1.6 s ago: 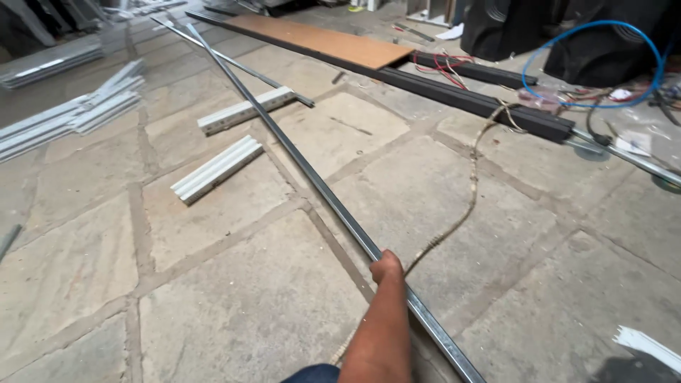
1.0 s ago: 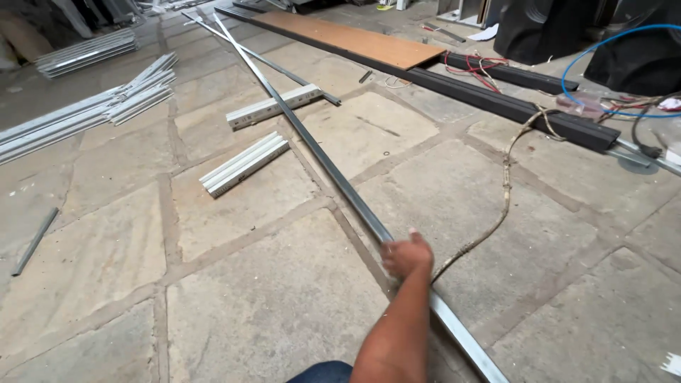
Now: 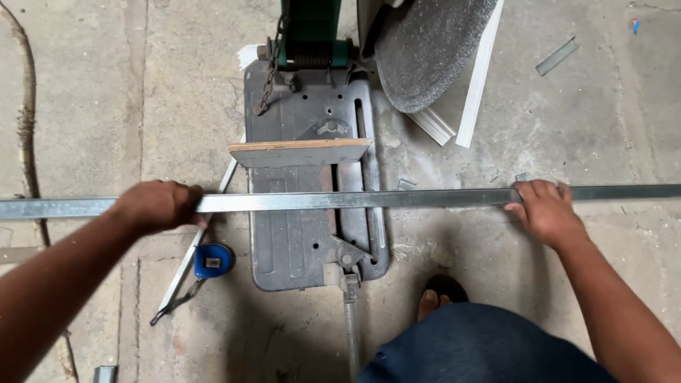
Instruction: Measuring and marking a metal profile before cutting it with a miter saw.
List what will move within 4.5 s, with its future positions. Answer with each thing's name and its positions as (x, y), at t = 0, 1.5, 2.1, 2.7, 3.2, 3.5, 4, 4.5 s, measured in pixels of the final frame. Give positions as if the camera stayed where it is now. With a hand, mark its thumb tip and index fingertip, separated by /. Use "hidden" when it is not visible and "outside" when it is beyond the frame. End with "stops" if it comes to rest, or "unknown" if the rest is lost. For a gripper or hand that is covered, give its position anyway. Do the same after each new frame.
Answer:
long galvanized metal profile: (340, 199) (370, 198) (374, 192) (375, 193) (373, 194) (374, 194) (325, 195) (301, 177)
left hand: (209, 202)/(197, 214) (190, 211)/(189, 197) (201, 205)/(199, 199) (204, 209)/(207, 191) (208, 207)/(211, 187) (212, 205)/(220, 190) (220, 194)/(217, 193) (187, 199)/(171, 155)
right hand: (496, 207)/(510, 183) (646, 193)/(655, 184) (669, 191)/(655, 181) (655, 189)/(651, 180) (647, 190)/(647, 182) (643, 191)/(646, 183) (442, 189)/(458, 165) (420, 193)/(449, 178)

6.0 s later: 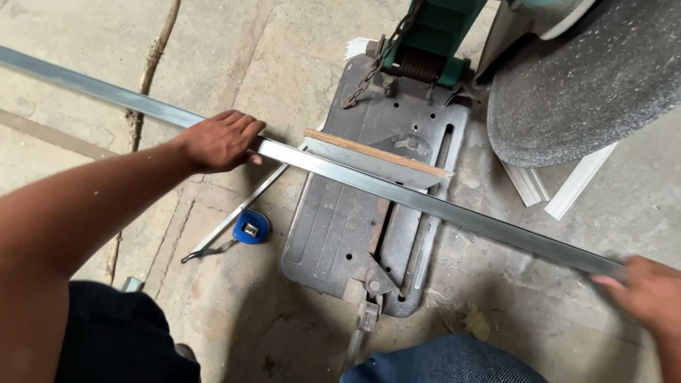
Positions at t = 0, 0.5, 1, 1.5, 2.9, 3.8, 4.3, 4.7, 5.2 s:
long galvanized metal profile: (330, 170) (324, 169) (356, 170) (421, 183) stops
blue tape measure: (251, 227) (251, 227) (282, 228) (341, 265) (454, 288) (522, 258) (521, 260) (507, 247) (502, 239)
left hand: (264, 160)/(258, 123) (262, 146)/(260, 130) (286, 254)/(260, 214) (352, 278)/(361, 270) (506, 294)/(491, 290) (558, 274)/(535, 253) (556, 275)/(531, 258) (539, 262)/(516, 244) (535, 253)/(514, 242)
right hand: (592, 280)/(628, 269) (643, 282)/(630, 281) (619, 309)/(648, 315) outside (592, 322)/(578, 310) (646, 316)/(645, 298) (632, 296)/(626, 296) outside outside/(673, 296)

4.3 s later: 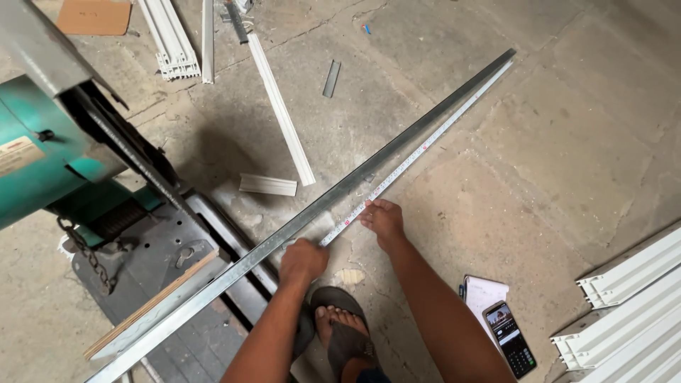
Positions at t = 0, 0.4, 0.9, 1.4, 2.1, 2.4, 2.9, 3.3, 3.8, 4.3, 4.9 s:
long galvanized metal profile: (255, 256) (255, 256) (255, 256) (255, 256) (237, 277) (241, 277) (222, 297) stops
blue tape measure: (315, 251) (305, 252) (298, 253) (292, 249) (287, 247) (295, 242) (293, 245) (191, 343) (146, 365) (148, 362) (150, 358)
left hand: (321, 248)/(309, 251) (310, 251)/(296, 253) (302, 250)/(294, 254) (299, 249)/(291, 248) (296, 248)/(291, 247) (301, 242)/(297, 239) (301, 246)/(289, 246) (209, 335)/(188, 335) (162, 356)/(144, 359) (162, 353)/(146, 356) (154, 364)/(144, 359)
right hand: (365, 203)/(365, 205) (387, 178)/(385, 182) (379, 178)/(379, 179) (377, 180)/(377, 183) (377, 180)/(375, 179) (365, 200)/(362, 196) (342, 209)/(342, 204) (346, 205)/(345, 204) (343, 208)/(340, 204) (341, 205)/(341, 203) (358, 234)/(357, 234)

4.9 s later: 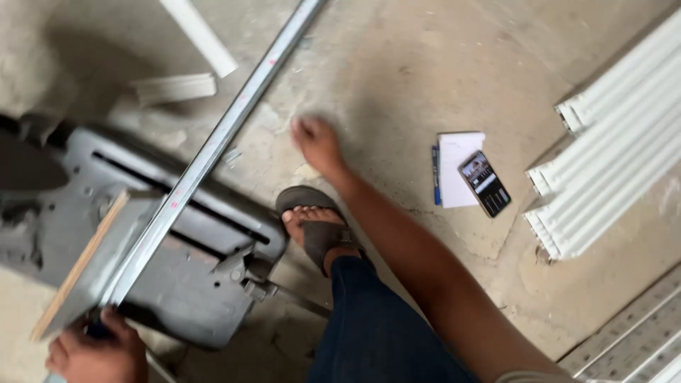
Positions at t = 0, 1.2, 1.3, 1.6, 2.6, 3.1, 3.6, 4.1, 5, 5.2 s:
blue tape measure: (98, 326) (101, 334) (102, 334) (99, 338) (99, 344) (102, 343) (100, 343) (102, 343) (123, 324) (116, 325)
black and blue marker pen: (436, 172) (302, 140) (300, 137) (293, 148) (220, 151) (221, 149) (220, 150) (220, 149) (374, 168) (382, 171)
left hand: (112, 325)/(98, 324) (109, 319)/(92, 328) (108, 321)/(90, 331) (106, 325)/(87, 338) (104, 330)/(84, 344) (108, 327)/(87, 342) (108, 326)/(89, 342) (109, 327)/(90, 342) (134, 308)/(119, 311) (130, 309)/(116, 314)
right hand: (302, 129)/(301, 128) (318, 147)/(317, 154) (314, 145)/(311, 155) (308, 158)/(303, 167) (217, 170)/(214, 162) (221, 168)/(220, 161) (221, 170)/(221, 163) (220, 170)/(221, 164) (352, 144)/(344, 140) (361, 147)/(353, 142)

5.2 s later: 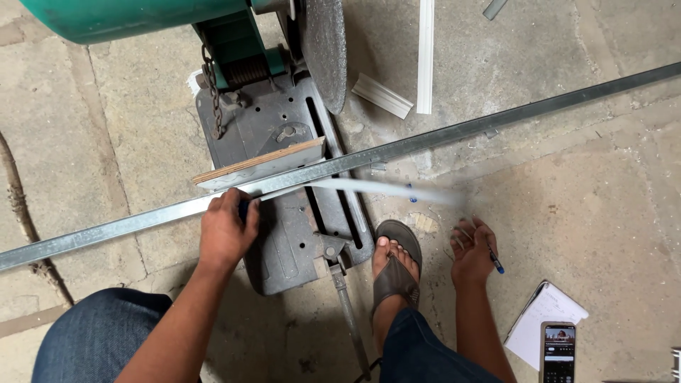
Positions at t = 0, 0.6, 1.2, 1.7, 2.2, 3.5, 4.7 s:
blue tape measure: (244, 209) (244, 227) (275, 239) stops
black and blue marker pen: (494, 257) (416, 205) (421, 245) (441, 236) (428, 234) (443, 222) (457, 250)
small blue pen cap: (412, 194) (415, 189) (379, 218) (351, 221) (366, 233) (419, 219) (449, 252)
left hand: (256, 205)/(246, 201) (267, 222)/(244, 210) (349, 221)/(347, 206) (359, 221)/(364, 212) (369, 236)/(378, 226) (245, 226)/(208, 225) (193, 217)/(172, 214)
right hand: (481, 227)/(475, 219) (410, 190)/(419, 183) (381, 223)/(394, 212) (418, 222)/(386, 210) (408, 220)/(376, 199) (471, 211)/(464, 228) (453, 133)/(447, 137)

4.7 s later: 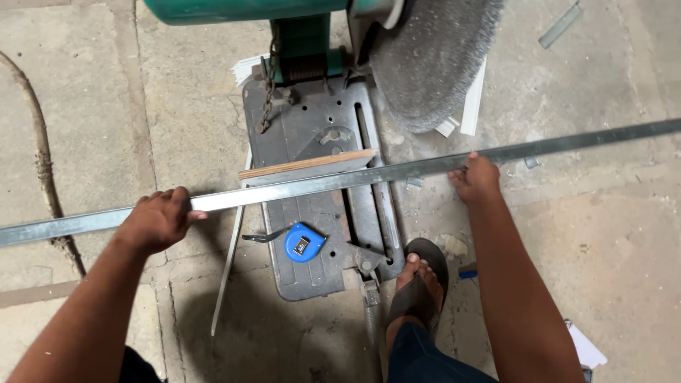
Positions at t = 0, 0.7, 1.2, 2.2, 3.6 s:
long galvanized metal profile: (335, 182) (324, 180) (333, 179) (323, 183) (290, 195)
left hand: (205, 211)/(183, 205) (198, 208)/(175, 202) (231, 208)/(215, 195) (232, 208)/(216, 192) (213, 222)/(195, 209)
right hand: (474, 152)/(467, 155) (462, 151)/(453, 156) (460, 151)/(452, 155) (461, 151)/(452, 155) (444, 156)/(443, 152)

